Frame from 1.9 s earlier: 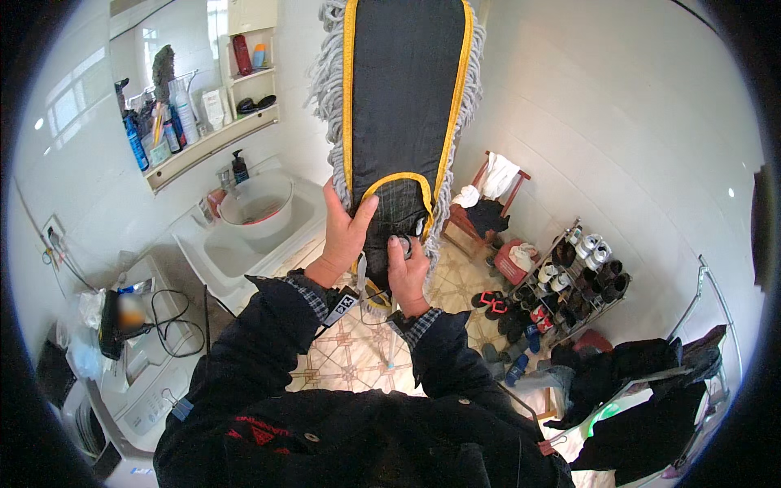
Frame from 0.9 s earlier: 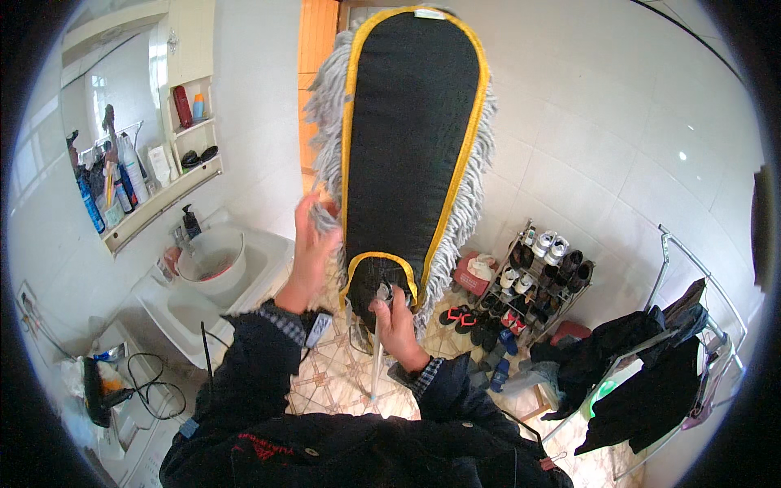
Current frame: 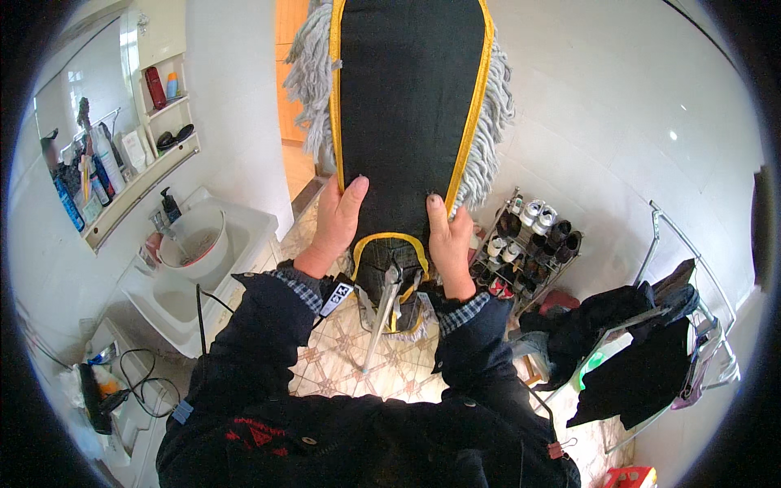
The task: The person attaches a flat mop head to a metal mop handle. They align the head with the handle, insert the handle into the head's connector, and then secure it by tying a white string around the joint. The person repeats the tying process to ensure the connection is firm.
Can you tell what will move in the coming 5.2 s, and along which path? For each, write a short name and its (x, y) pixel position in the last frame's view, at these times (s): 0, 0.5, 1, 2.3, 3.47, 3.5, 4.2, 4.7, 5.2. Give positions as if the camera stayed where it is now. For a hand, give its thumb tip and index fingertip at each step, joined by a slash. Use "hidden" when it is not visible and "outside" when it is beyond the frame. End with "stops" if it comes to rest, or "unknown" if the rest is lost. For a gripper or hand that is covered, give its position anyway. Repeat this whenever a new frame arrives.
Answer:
black flat mop head with yellow trim and gray fringe: (398, 177) (405, 182) (409, 177) (412, 170) (411, 170) (411, 170) (404, 169) (407, 167) (395, 159)
metal mop handle: (379, 323) (378, 316) (379, 317) (368, 336) (363, 337) (363, 337) (354, 336) (356, 337) (347, 330)
left hand: (361, 176)/(365, 167) (368, 186)/(365, 180) (370, 188)/(366, 178) (366, 170)/(360, 168) (366, 173)/(356, 188) (365, 173)/(357, 187) (366, 169)/(355, 191) (330, 105)/(280, 65) outside
right hand: (431, 200)/(432, 211) (433, 214)/(438, 230) (433, 217)/(441, 230) outside/(468, 9) (526, 25)/(531, 11) (529, 30)/(532, 16) (526, 15)/(497, 29) (482, 32)/(495, 39) (484, 27)/(485, 29)

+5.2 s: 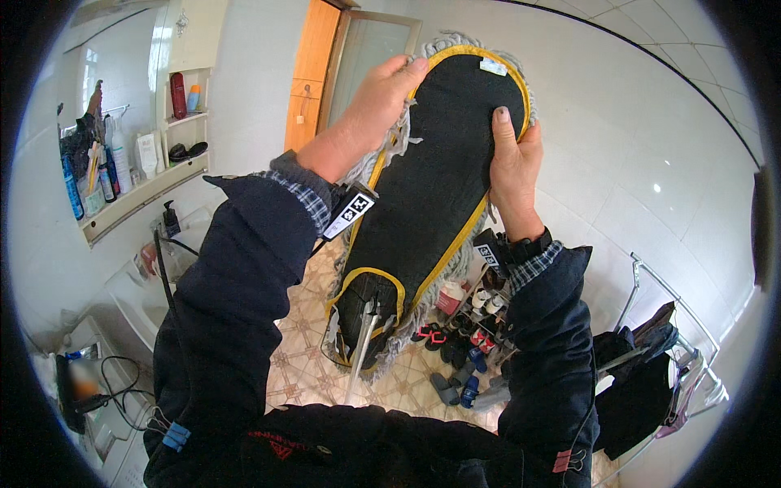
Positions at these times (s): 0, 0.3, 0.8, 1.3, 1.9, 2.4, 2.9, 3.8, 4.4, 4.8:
black flat mop head with yellow trim and gray fringe: (415, 210) (416, 214) (437, 247) (437, 253) (411, 255) (397, 250) (405, 254) (384, 259) (384, 251) (385, 251)
metal mop handle: (360, 354) (365, 348) (386, 346) (389, 350) (399, 339) (400, 342) (392, 343) (387, 349) stops
left hand: (423, 58)/(434, 71) (406, 69)/(422, 75) (417, 171)/(409, 138) (413, 251)/(411, 239) (390, 243)/(388, 240) (379, 239)/(377, 229) (377, 239)/(373, 227) (371, 239)/(370, 228) (366, 235)/(361, 219) (371, 235)/(368, 218)
right hand: (501, 108)/(499, 107) (493, 100)/(494, 102) (511, 101)/(508, 86) unknown

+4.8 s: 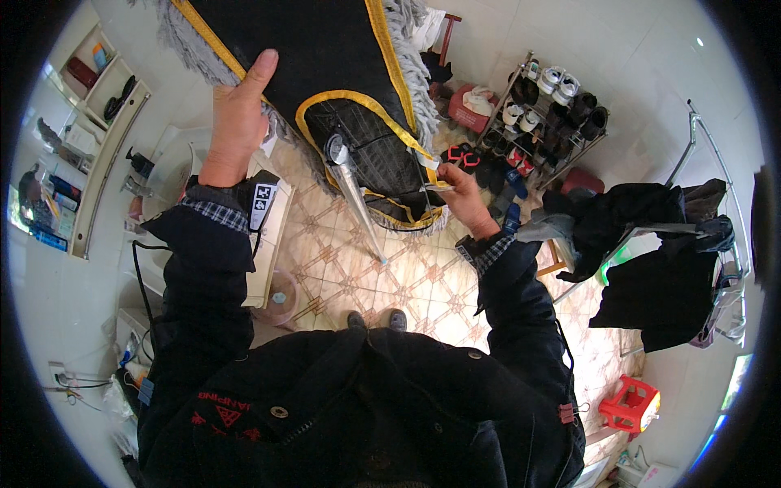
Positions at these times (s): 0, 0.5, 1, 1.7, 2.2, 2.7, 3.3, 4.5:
black flat mop head with yellow trim and gray fringe: (327, 67) (315, 64) (342, 62) (330, 64) (295, 69) (273, 68) (269, 69) (367, 37)
metal mop handle: (358, 207) (355, 204) (366, 205) (359, 195) (352, 180) (346, 186) (333, 191) (342, 191)
left hand: (272, 55)/(266, 36) (265, 54)/(266, 54) (280, 48)/(276, 66) (263, 47)/(251, 92) (242, 61)/(236, 114) (228, 70)/(216, 117) (217, 77)/(211, 86) (278, 98)/(271, 88)
right hand: (431, 188)/(430, 174) (449, 172)/(446, 169) (428, 218)/(434, 201) (415, 215)/(422, 217) (402, 223)/(410, 222) (395, 205)/(402, 210) (373, 214)/(378, 215) (382, 119)/(381, 102)

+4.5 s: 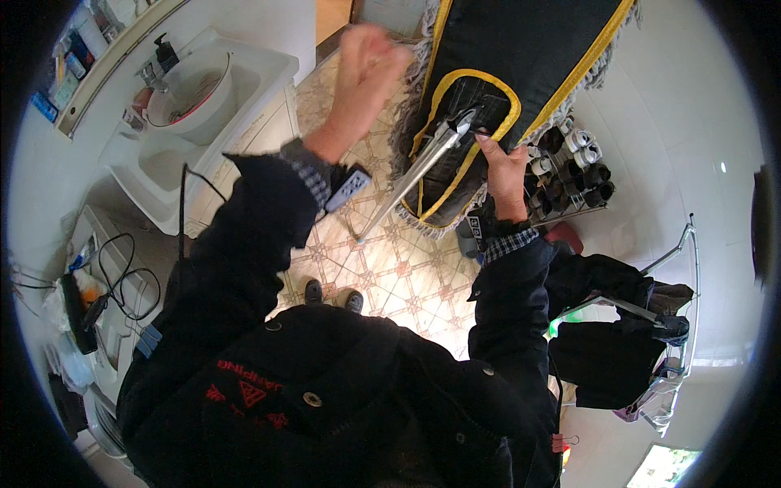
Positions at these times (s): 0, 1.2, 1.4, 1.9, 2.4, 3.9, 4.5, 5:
black flat mop head with yellow trim and gray fringe: (503, 61) (572, 92) (571, 89) (567, 86) (568, 84) (580, 118) (581, 118) (602, 126)
metal mop handle: (409, 181) (434, 171) (436, 174) (436, 169) (427, 173) (419, 192) (416, 189) (439, 184)
left hand: (402, 67)/(393, 50) (400, 172)/(401, 176) (401, 157)/(401, 162) (422, 129)/(421, 124) (416, 124)/(413, 113) (169, 85)/(155, 77) (159, 92)/(153, 84) (283, 95)/(286, 92)
right hand: (477, 136)/(483, 121) (496, 147)/(508, 138) (498, 147)/(516, 146) (495, 146)/(508, 138) (491, 151)/(504, 144) (524, 165)/(523, 175) (520, 165)/(528, 171) (529, 170)/(540, 164)

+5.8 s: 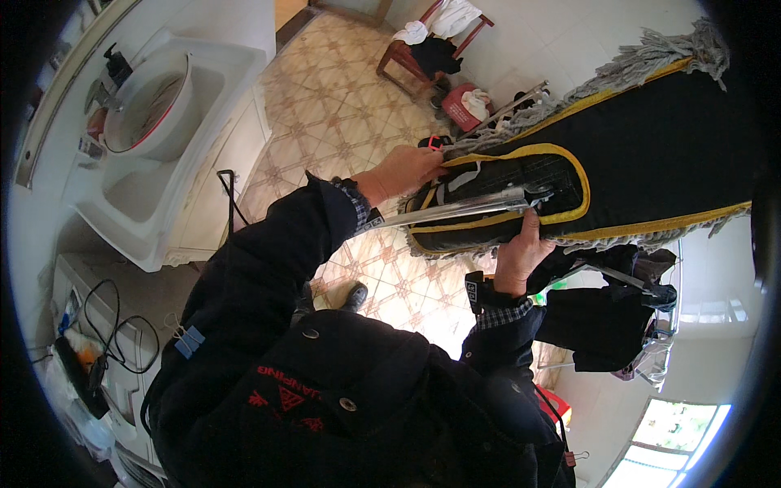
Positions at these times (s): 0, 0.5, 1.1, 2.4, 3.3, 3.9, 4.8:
black flat mop head with yellow trim and gray fringe: (608, 174) (606, 167) (610, 178) (610, 185) (609, 194) (607, 205) (608, 218)
metal mop handle: (451, 211) (457, 206) (461, 209) (459, 210) (457, 217) (456, 223) (462, 230)
left hand: (444, 175)/(433, 167) (439, 171)/(424, 189) (427, 179)/(420, 174) (416, 197)/(409, 196) (410, 203)/(405, 209) (401, 208)/(399, 201) (403, 211)/(400, 206)
right hand: (526, 207)/(544, 196) (527, 204)/(541, 193) (528, 209)/(544, 199) (530, 214)/(547, 204) (525, 221)/(540, 211) (522, 229)/(540, 217) (539, 238)/(548, 227)

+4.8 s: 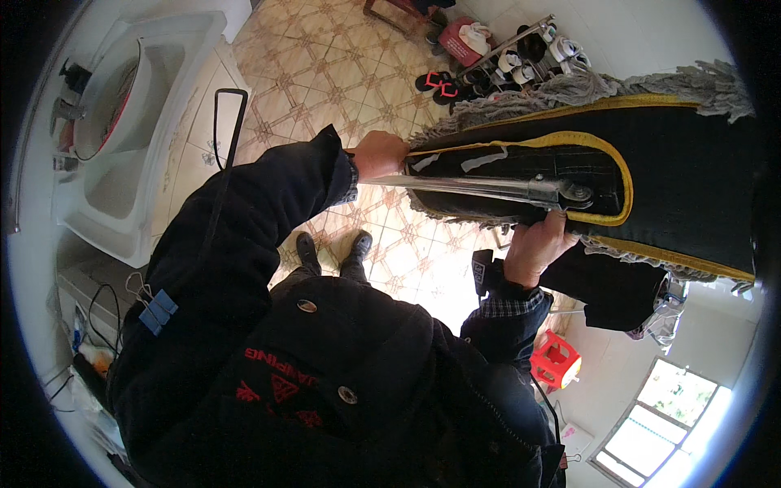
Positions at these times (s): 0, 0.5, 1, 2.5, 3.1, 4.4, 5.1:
black flat mop head with yellow trim and gray fringe: (642, 179) (641, 182) (638, 189) (635, 213) (642, 205) (650, 200) (653, 202)
metal mop handle: (470, 187) (477, 184) (475, 191) (492, 196) (499, 190) (505, 183) (509, 189)
left hand: (399, 162)/(396, 157) (404, 170)/(399, 168) (399, 166)/(394, 162) (412, 167)/(409, 164) (414, 173)/(407, 169) (429, 167)/(418, 164) (429, 171)/(423, 169)
right hand: (563, 199)/(574, 185) (552, 199)/(571, 188) (542, 211)/(566, 197) (555, 219)/(569, 216) (560, 211)/(575, 210) (550, 208)/(573, 197) (550, 203)/(569, 196)

